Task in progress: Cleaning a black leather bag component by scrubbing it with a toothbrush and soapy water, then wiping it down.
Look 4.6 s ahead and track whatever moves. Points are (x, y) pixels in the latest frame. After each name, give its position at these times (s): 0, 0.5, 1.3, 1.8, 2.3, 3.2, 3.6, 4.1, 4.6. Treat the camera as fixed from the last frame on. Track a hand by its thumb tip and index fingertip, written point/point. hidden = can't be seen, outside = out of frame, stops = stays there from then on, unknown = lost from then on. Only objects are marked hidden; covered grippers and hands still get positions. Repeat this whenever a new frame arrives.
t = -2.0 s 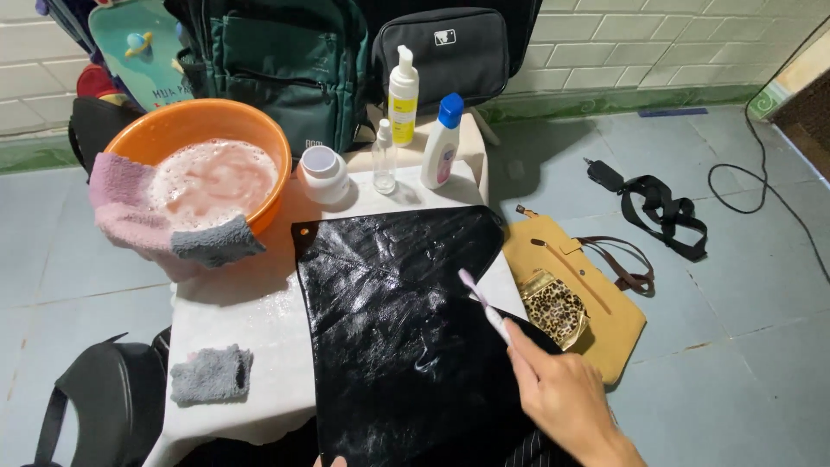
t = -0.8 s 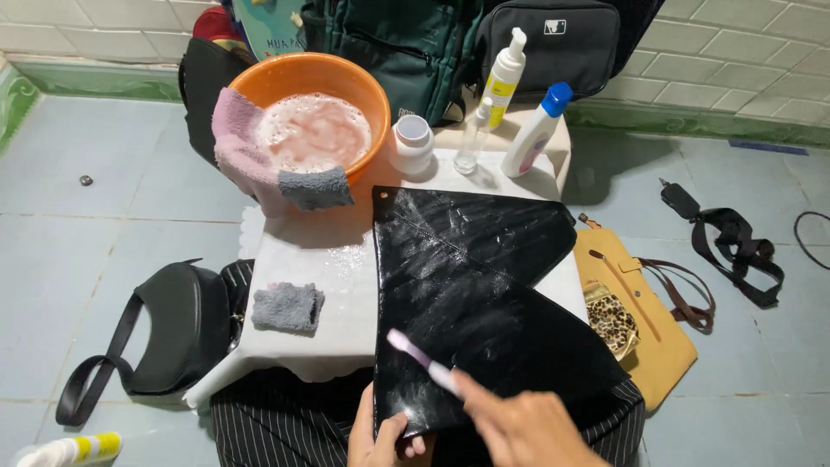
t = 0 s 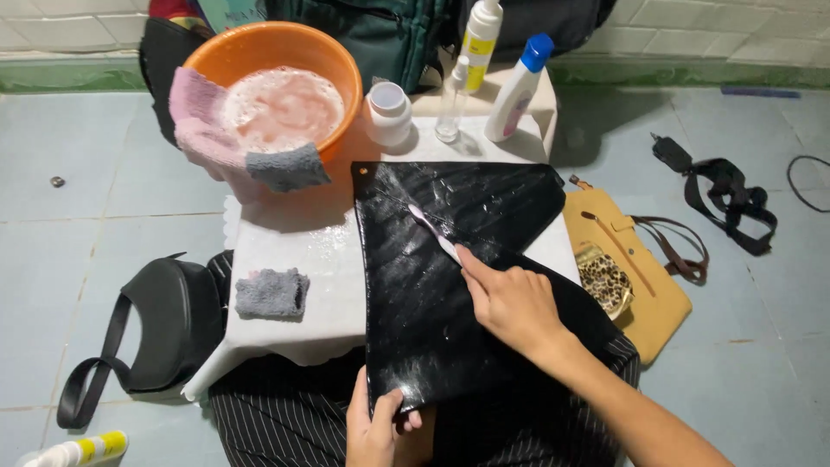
purple and white toothbrush: (444, 241) (487, 342) (472, 343) (428, 357) (423, 352) (476, 404) (550, 373) (565, 317) (518, 291)
black leather bag panel: (454, 275) (462, 272) (465, 275) (463, 273) (470, 278) (455, 276) (466, 274) (463, 277) (454, 276)
left hand: (390, 387)/(396, 350) (387, 380)/(419, 369) (363, 378)/(409, 357) (358, 370)/(418, 348) (367, 372)/(415, 353) (410, 382)/(443, 364) (433, 385)/(464, 358) (480, 370)/(519, 359) (463, 375)/(506, 392)
right hand: (470, 292)/(445, 257) (525, 393)/(509, 351) (505, 388)/(495, 352) (475, 402)/(449, 359) (474, 387)/(446, 355) (506, 463)/(490, 407) (552, 430)/(564, 388) (573, 367)/(582, 332) (536, 333)/(532, 289)

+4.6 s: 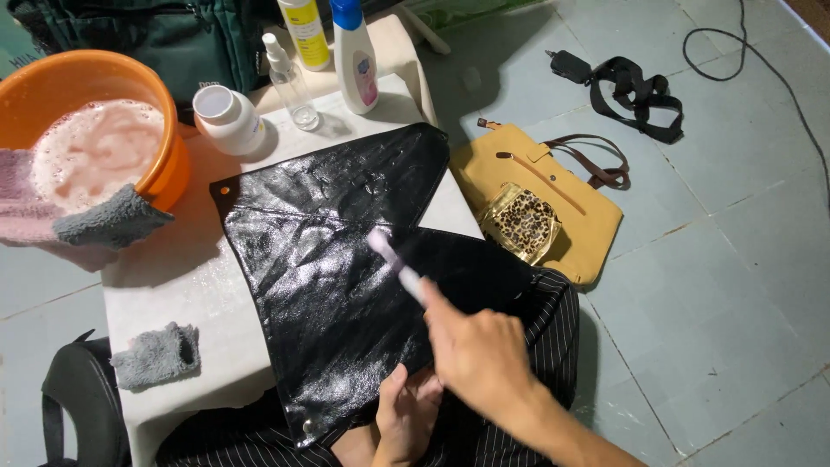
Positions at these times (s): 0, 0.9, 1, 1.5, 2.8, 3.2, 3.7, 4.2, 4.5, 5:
purple and white toothbrush: (407, 275) (463, 350) (502, 323) (450, 330) (497, 346) (459, 388) (436, 388) (391, 427) (385, 389) (352, 408)
black leather bag panel: (363, 272) (342, 270) (346, 269) (350, 271) (350, 268) (351, 272) (361, 270) (347, 272) (342, 273) (353, 271)
left hand: (399, 369)/(447, 368) (431, 340)/(459, 326) (434, 338)/(473, 323) (439, 330)/(456, 354) (408, 363)/(470, 328) (377, 382)/(435, 351) (358, 407)/(426, 372) (314, 433)/(368, 367) (294, 442)/(317, 373) (274, 433)/(324, 364)
right hand: (436, 312)/(421, 269) (508, 386)/(500, 342) (516, 379)/(516, 340) (482, 385)/(472, 340) (511, 406)/(510, 362) (491, 437)/(482, 399) (476, 430)/(453, 390) (442, 461)/(417, 425) (433, 432)/(413, 391) (405, 438)/(377, 405)

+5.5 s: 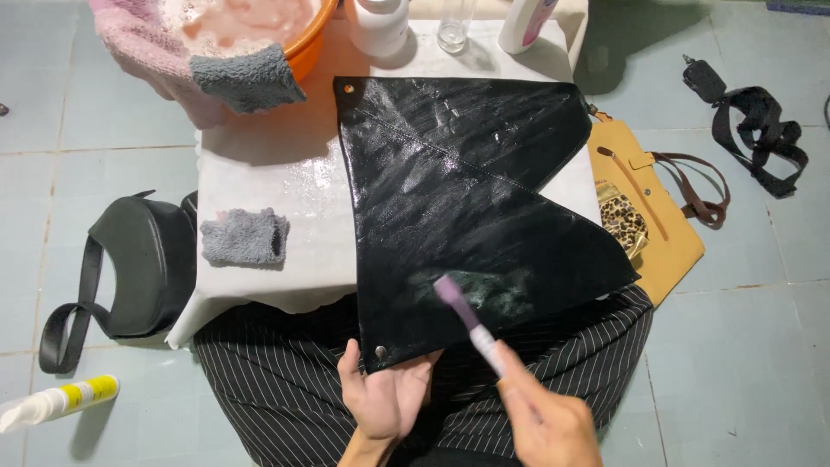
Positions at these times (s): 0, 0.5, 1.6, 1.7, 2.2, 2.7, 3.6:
purple and white toothbrush: (480, 336) (547, 314) (544, 363) (581, 340) (612, 328) (615, 325) (542, 174)
left hand: (357, 341)/(412, 299) (403, 340)/(446, 298) (551, 326)/(561, 334) (556, 319)/(586, 322) (564, 310)/(569, 328) (556, 305)/(567, 325) unknown
right hand: (505, 389)/(498, 346) (549, 388)/(554, 344) (557, 419)/(560, 377) (587, 395)/(600, 361) (606, 379)/(625, 345) (608, 378)/(620, 343) (566, 219)/(554, 193)

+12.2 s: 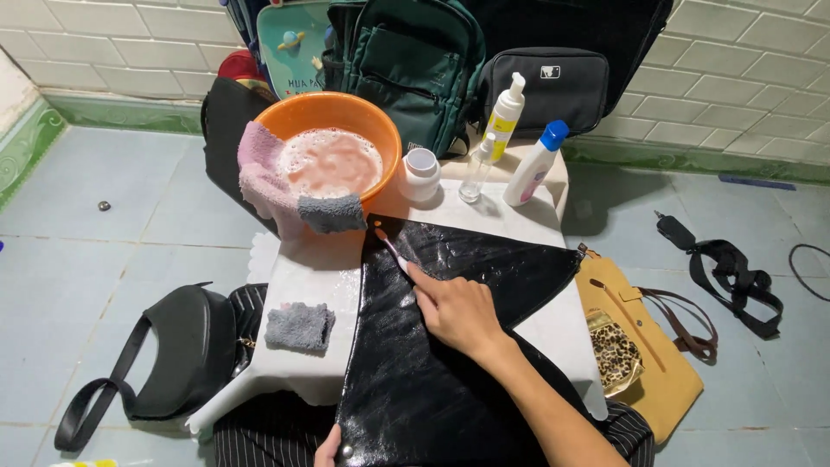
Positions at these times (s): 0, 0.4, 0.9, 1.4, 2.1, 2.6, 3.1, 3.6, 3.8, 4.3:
purple and white toothbrush: (402, 262) (408, 327) (402, 343) (411, 399) (418, 343) (439, 359) (466, 364) (504, 360) (506, 354) (472, 383)
right hand: (425, 287)/(410, 259) (444, 364)/(417, 336) (452, 359)/(416, 333) (467, 397)/(428, 378) (452, 404)/(414, 362) (474, 431)/(440, 385) (501, 437)/(465, 388) (530, 437)/(500, 390) (542, 412)/(516, 375) (524, 424)/(497, 387)

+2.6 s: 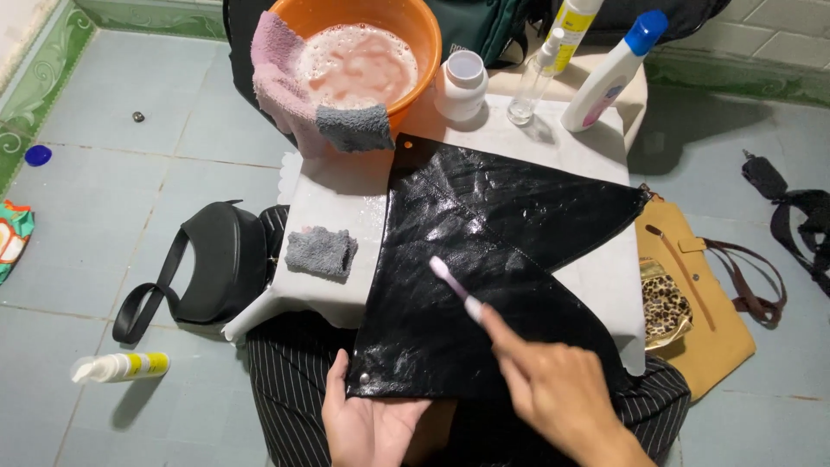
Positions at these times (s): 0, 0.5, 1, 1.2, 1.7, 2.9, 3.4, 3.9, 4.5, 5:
purple and white toothbrush: (471, 304) (499, 311) (542, 311) (546, 305) (504, 331) (812, 383) (608, 426) outside (446, 361) (413, 420)
left hand: (343, 356)/(396, 328) (371, 367)/(422, 331) (400, 368)/(445, 335) (411, 367)/(458, 342) (414, 373)/(457, 345) (171, 418)/(187, 402) (527, 389)/(522, 381) (439, 364)/(444, 351) (345, 358)/(394, 334) (347, 351)/(401, 329)
right hand: (502, 378)/(469, 330) (530, 388)/(496, 336) (561, 392)/(533, 341) (578, 369)/(553, 328) (556, 378)/(530, 338) outside unknown

